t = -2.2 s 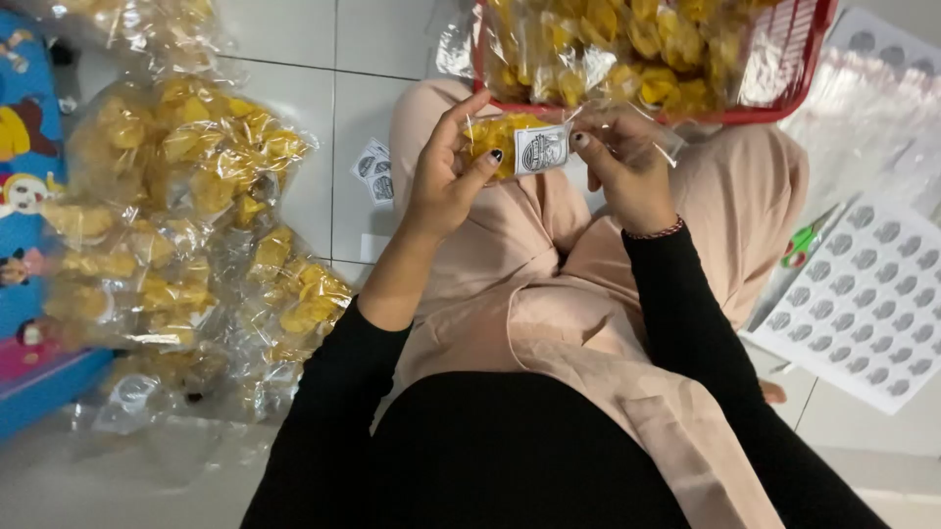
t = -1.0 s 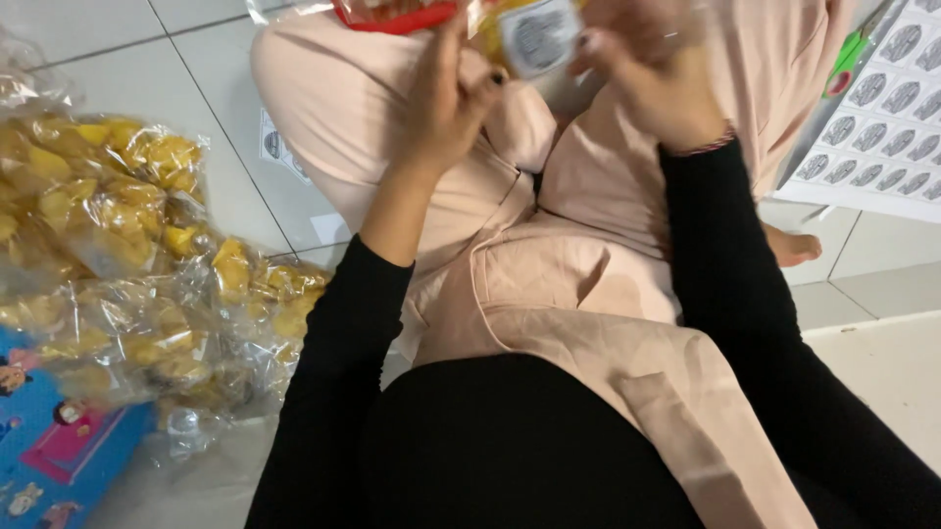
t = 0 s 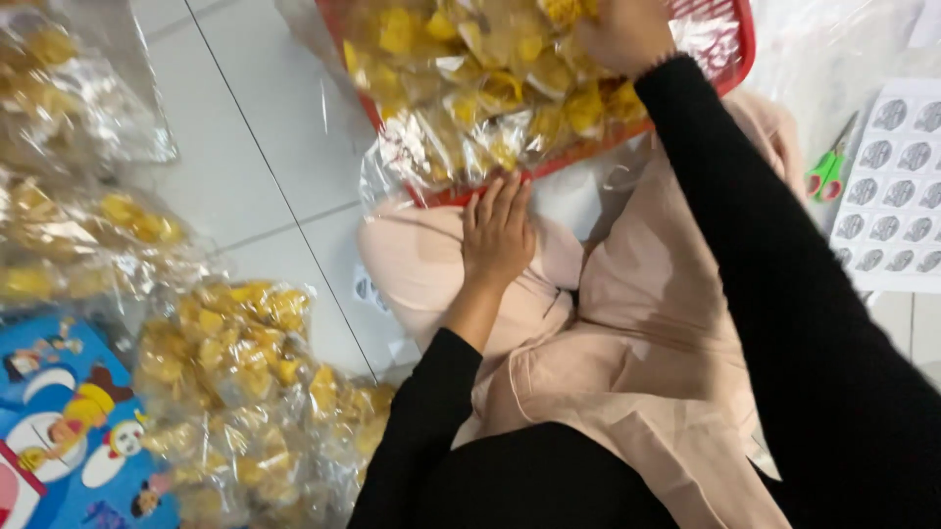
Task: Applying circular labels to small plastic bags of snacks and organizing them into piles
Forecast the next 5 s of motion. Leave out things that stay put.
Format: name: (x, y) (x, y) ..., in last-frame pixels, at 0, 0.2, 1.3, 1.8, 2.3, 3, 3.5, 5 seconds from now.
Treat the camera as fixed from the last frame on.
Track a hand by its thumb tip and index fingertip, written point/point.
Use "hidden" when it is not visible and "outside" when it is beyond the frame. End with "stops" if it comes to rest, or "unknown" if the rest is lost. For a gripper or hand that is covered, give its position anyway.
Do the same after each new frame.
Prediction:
small clear bag of yellow chips: hidden hidden (556, 262) (561, 343) (539, 370) (476, 364) (497, 389) (521, 383)
left hand: (528, 219)/(523, 178) (529, 218)/(527, 178) (551, 261)/(515, 223) (556, 339)/(524, 297) (525, 361)/(507, 322) (488, 379)/(450, 363) (512, 398)/(458, 339) (384, 325)/(383, 325)

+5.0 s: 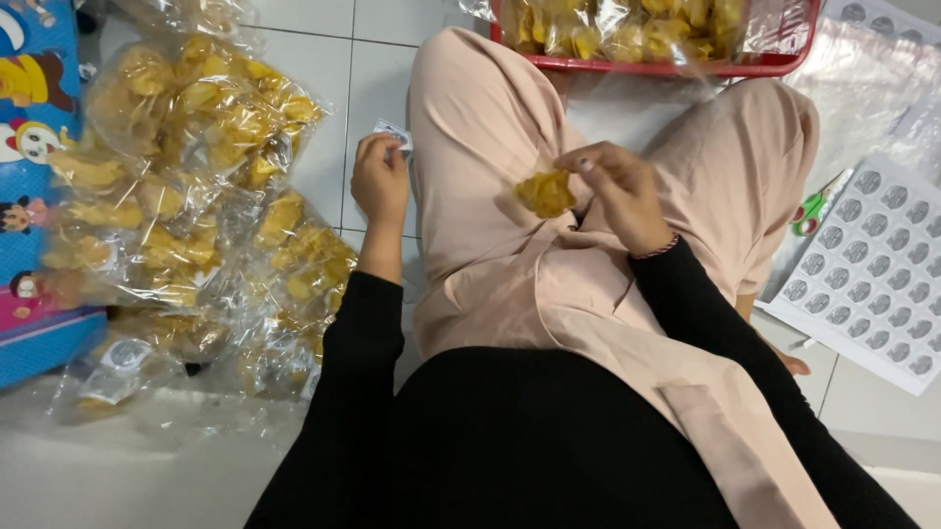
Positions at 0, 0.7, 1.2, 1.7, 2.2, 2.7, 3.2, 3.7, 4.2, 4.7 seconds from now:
small clear bag of yellow chips: (547, 191) (549, 221) (551, 204) (532, 168) (507, 146) (502, 145) (506, 129) (503, 125) (494, 125) (479, 128)
small white printed label: (391, 137) (539, 156) (562, 144) (655, 93) (729, 21) (674, 71) (627, 104) (612, 112) (618, 124) (572, 134)
left hand: (396, 153)/(398, 150) (522, 162)/(514, 118) (542, 178)/(518, 123) (522, 192)/(523, 133) (490, 176)/(478, 119) (484, 174)/(475, 119) (471, 162)/(467, 111) (469, 160)/(465, 107) (463, 144)/(440, 96) (477, 162)/(401, 83)
right hand: (580, 162)/(567, 165) (589, 171)/(563, 173) (584, 158)/(563, 173) (657, 117)/(652, 122) (732, 53)/outside (698, 89)/(723, 67) (644, 129)/(661, 112) (677, 144)/(654, 124) (644, 133)/(642, 171) (633, 170)/(607, 145)

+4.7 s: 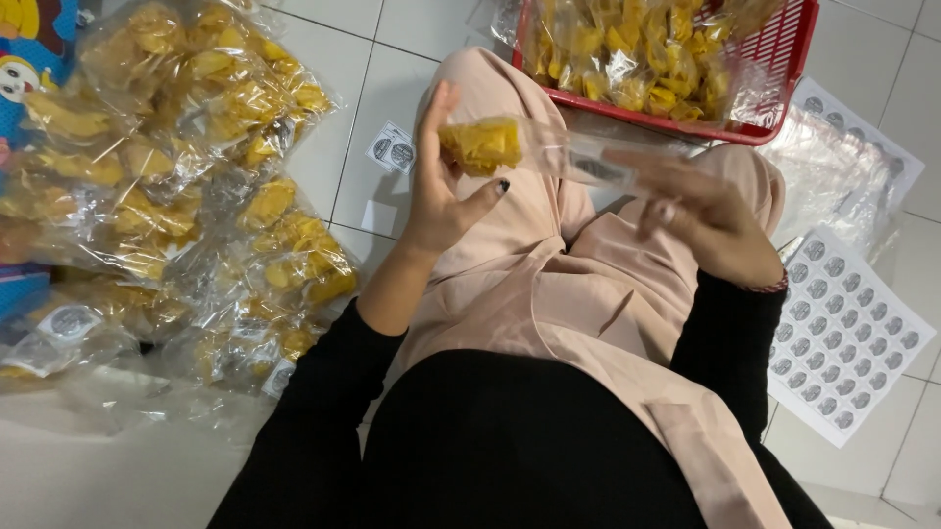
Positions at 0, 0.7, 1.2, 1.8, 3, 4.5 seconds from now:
small clear bag of yellow chips: (512, 147) (514, 158) (520, 162) (517, 163) (528, 173) (501, 182)
small white printed label: (600, 170) (597, 178) (575, 172) (567, 172) (567, 178) (533, 190)
left hand: (499, 179)/(442, 88) (494, 183)/(475, 118) (511, 178)/(487, 123) (519, 173)/(488, 135) (510, 184)/(499, 144) (496, 201)/(476, 145)
right hand: (653, 213)/(629, 187) (623, 192)/(621, 163) (612, 175)/(612, 159) (606, 181)/(601, 162) (591, 182)/(595, 168) (563, 209)/(579, 177)

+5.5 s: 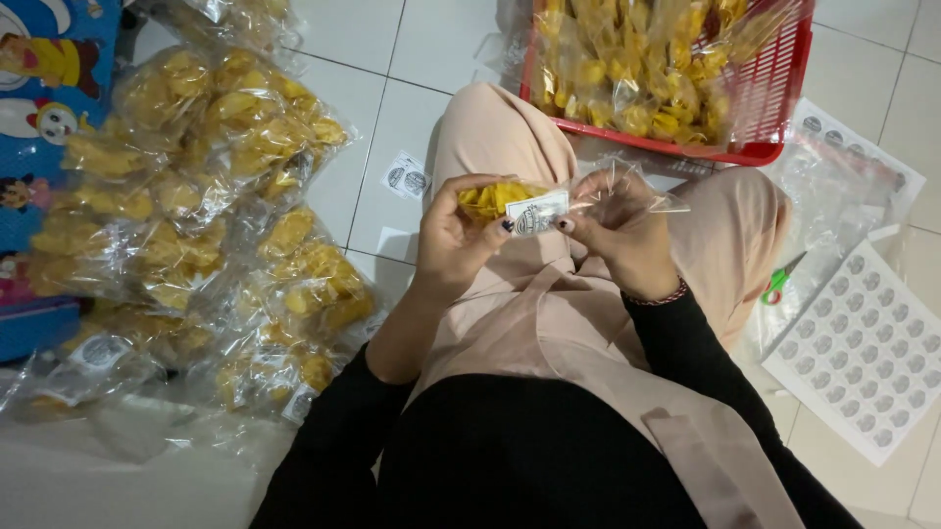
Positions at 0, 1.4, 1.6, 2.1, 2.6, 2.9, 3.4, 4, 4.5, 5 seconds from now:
small clear bag of yellow chips: (515, 204) (518, 190) (530, 182) (599, 183) (592, 189) (566, 208) (565, 195) (554, 175) (566, 133) (612, 139)
small white printed label: (537, 213) (502, 201) (516, 192) (562, 196) hidden hidden hidden hidden hidden (612, 141)
left hand: (513, 231)/(500, 181) (473, 203)/(470, 162) (481, 194)/(476, 156) (532, 186)/(559, 169) (576, 213)/(571, 178) (545, 180)/(560, 163) (548, 164)/(570, 150) (538, 152)/(558, 159) (562, 152)/(567, 120) (595, 179)/(605, 152)
right hand: (556, 223)/(575, 195) (727, 192)/(744, 189) (796, 165)/(809, 173) (640, 192)/(663, 122) (579, 191)/(605, 192) (587, 207)/(597, 193) (596, 167)/(617, 177) (579, 188)/(574, 166) (618, 136)/(621, 135) (656, 147)/(641, 139)

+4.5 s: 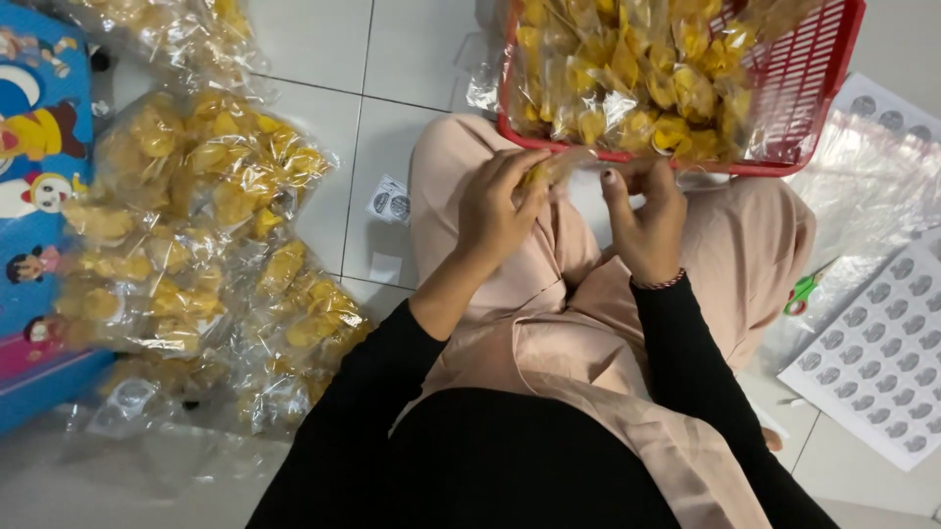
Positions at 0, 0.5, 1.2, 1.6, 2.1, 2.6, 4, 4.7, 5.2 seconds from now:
small clear bag of yellow chips: (550, 172) (605, 167) outside hidden hidden hidden hidden hidden hidden
small clear bag of yellow chips: hidden hidden hidden hidden (751, 71) (807, 98) (551, 224) (517, 234) (521, 269)
left hand: (547, 191)/(550, 159) (588, 210)/(596, 184) (555, 181)/(565, 150) (551, 177)/(562, 145) (557, 181)/(567, 148) (551, 190)/(560, 150) (536, 239)/(526, 189) (514, 253)/(496, 209) (538, 292)/(519, 231)
right hand: (607, 175)/(611, 172) (655, 175)/(638, 165) outside outside (788, 68)/(790, 66) (813, 120)/(841, 110) (794, 214)/(784, 181) (735, 250)/(726, 215) (545, 264)/(536, 250)

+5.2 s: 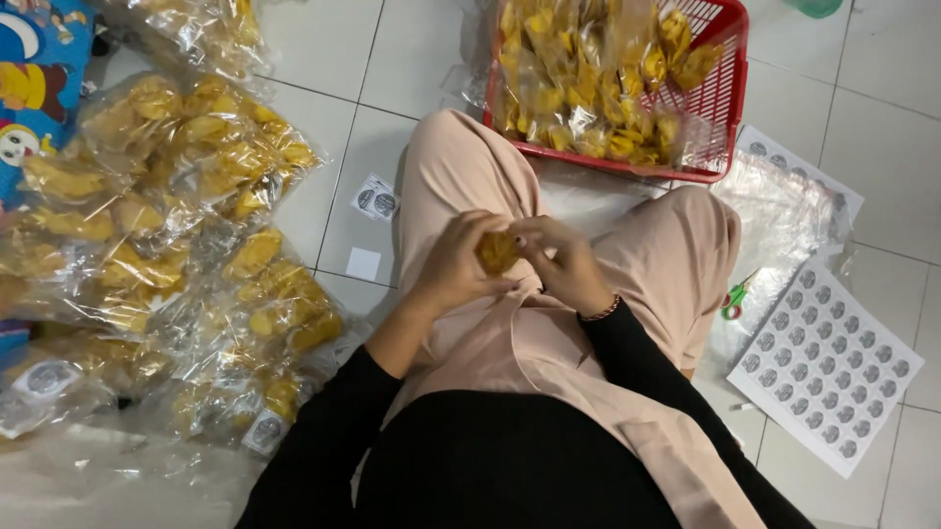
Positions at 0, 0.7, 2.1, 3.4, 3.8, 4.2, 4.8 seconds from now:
small clear bag of yellow chips: (498, 251) (491, 269) (481, 260) (494, 213) stops
small white printed label: (366, 198) (366, 198) (353, 210) (554, 153) (701, 146) (632, 187) (575, 205)
left hand: (512, 279)/(495, 222) (382, 226)/(383, 220) (354, 217)/(356, 214) (497, 239)/(481, 192) (474, 236)/(470, 200) (476, 234)/(472, 197) (463, 233)/(465, 195)
right hand: (521, 240)/(513, 227) (505, 263)/(499, 255) (493, 253)/(484, 247) (555, 170)/(565, 160) (708, 159)/(745, 145) (644, 190)/(669, 186) (641, 224)/(600, 209)

